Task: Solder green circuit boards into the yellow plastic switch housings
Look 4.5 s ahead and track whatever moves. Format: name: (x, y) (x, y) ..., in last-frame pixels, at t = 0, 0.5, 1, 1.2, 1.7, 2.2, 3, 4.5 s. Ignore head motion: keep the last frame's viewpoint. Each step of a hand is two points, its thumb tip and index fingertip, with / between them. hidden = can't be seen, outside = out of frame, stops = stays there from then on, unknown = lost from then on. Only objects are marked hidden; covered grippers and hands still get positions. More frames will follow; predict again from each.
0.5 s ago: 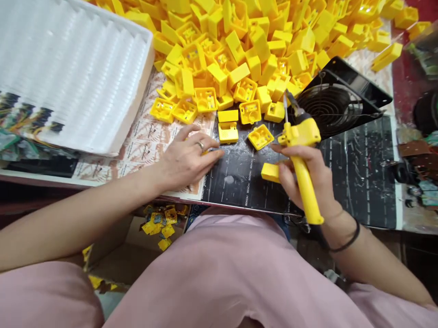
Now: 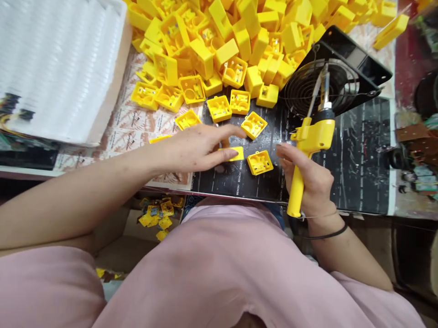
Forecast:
yellow soldering iron: (307, 150) (288, 158) (276, 161) (263, 161) (260, 162) (274, 158) (273, 157) (264, 121)
yellow switch housing: (161, 139) (161, 139) (161, 139) (161, 139) (188, 157) (215, 171) stops
yellow switch housing: (235, 153) (226, 156) (223, 172) (227, 175) (238, 172) (235, 176) stops
yellow switch housing: (260, 163) (262, 167) (257, 172) (248, 174) (255, 174) (260, 173) (258, 176) (256, 175)
left hand: (234, 149)/(240, 137) (232, 166)/(231, 141) (221, 184)/(228, 157) (221, 185)/(229, 161) (189, 167)/(197, 151) (20, 104)/(23, 115) outside (179, 148)/(179, 152)
right hand: (281, 164)/(277, 149) (253, 184)/(269, 161) (250, 181)/(252, 164) (244, 182)/(244, 168) (239, 178)/(233, 165) (247, 181)/(251, 161) (253, 169)/(251, 158) (239, 137)/(241, 125)

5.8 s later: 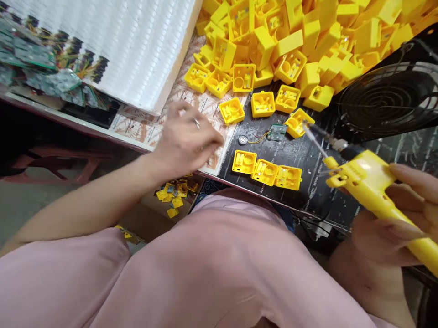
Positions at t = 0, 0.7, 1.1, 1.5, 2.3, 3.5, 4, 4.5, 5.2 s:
yellow soldering iron: (336, 199) (323, 227) (323, 224) (338, 218) (328, 218) hidden (406, 226) (387, 228) (364, 230)
left hand: (219, 132)/(217, 140) (230, 161)/(226, 165) (232, 162)/(227, 165) (231, 162)/(225, 165) (233, 150)/(230, 155) (248, 138)/(245, 134) (282, 110)/(278, 115) (253, 154)/(247, 160) (268, 107)/(233, 113)

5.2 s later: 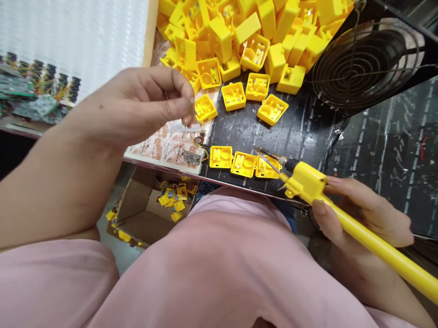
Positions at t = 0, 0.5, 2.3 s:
yellow soldering iron: (335, 212) (317, 205) (307, 208)
left hand: (209, 98)/(190, 111) (205, 153)/(203, 152) (207, 147)/(205, 151)
right hand: (308, 195)/(332, 175) (294, 190)/(308, 169) (279, 190)/(284, 192)

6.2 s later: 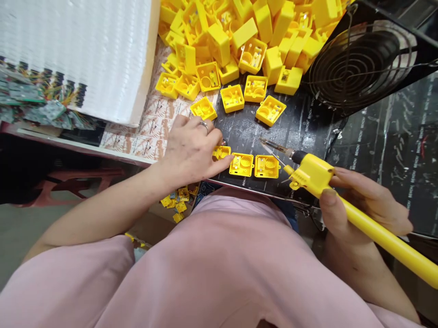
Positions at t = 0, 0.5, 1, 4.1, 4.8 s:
yellow soldering iron: hidden (340, 211) (319, 226) hidden (246, 148)
yellow switch housing: (221, 153) (222, 158) (222, 164) hidden hidden
yellow switch housing: (242, 165) (242, 165) (242, 165) (242, 165) (230, 156)
yellow switch housing: (267, 167) (267, 167) (267, 167) hidden (236, 161)
left hand: (227, 151)/(213, 145) (223, 151)/(223, 156) (228, 162)/(226, 168) (65, 93)/(66, 101) outside

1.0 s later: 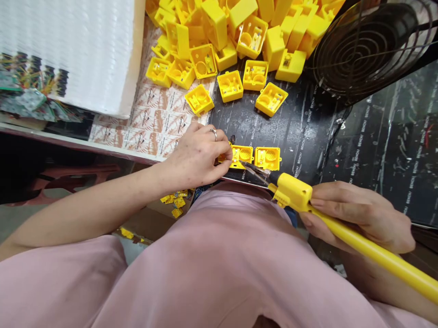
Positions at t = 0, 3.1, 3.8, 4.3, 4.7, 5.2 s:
yellow soldering iron: (323, 219) hidden (246, 139) (254, 132) (258, 133) (214, 134)
yellow switch housing: (242, 157) (242, 157) (236, 149) (239, 148) (232, 148) (232, 148)
yellow switch housing: (268, 159) hidden (244, 155) (249, 154) (250, 154) (259, 152)
green circuit board with wires: hidden hidden outside (202, 152) (202, 152) (205, 151)
green circuit board with wires: hidden hidden outside (178, 150) (179, 150) (148, 121)
left hand: (226, 155)/(224, 161) (44, 81)/(47, 90) outside (171, 118)/(175, 115) (189, 156)/(183, 141) (159, 128)/(163, 114)

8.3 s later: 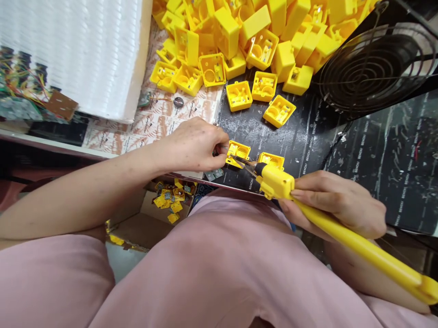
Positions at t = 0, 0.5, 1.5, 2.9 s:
yellow soldering iron: (311, 214) (330, 204) (312, 209) hidden
left hand: (217, 154)/(216, 158) (216, 153)/(213, 157) (222, 144)/(219, 147) (195, 161)/(198, 162)
right hand: (275, 195)/(285, 197) (293, 188)/(304, 187) (277, 192)/(295, 193) unknown

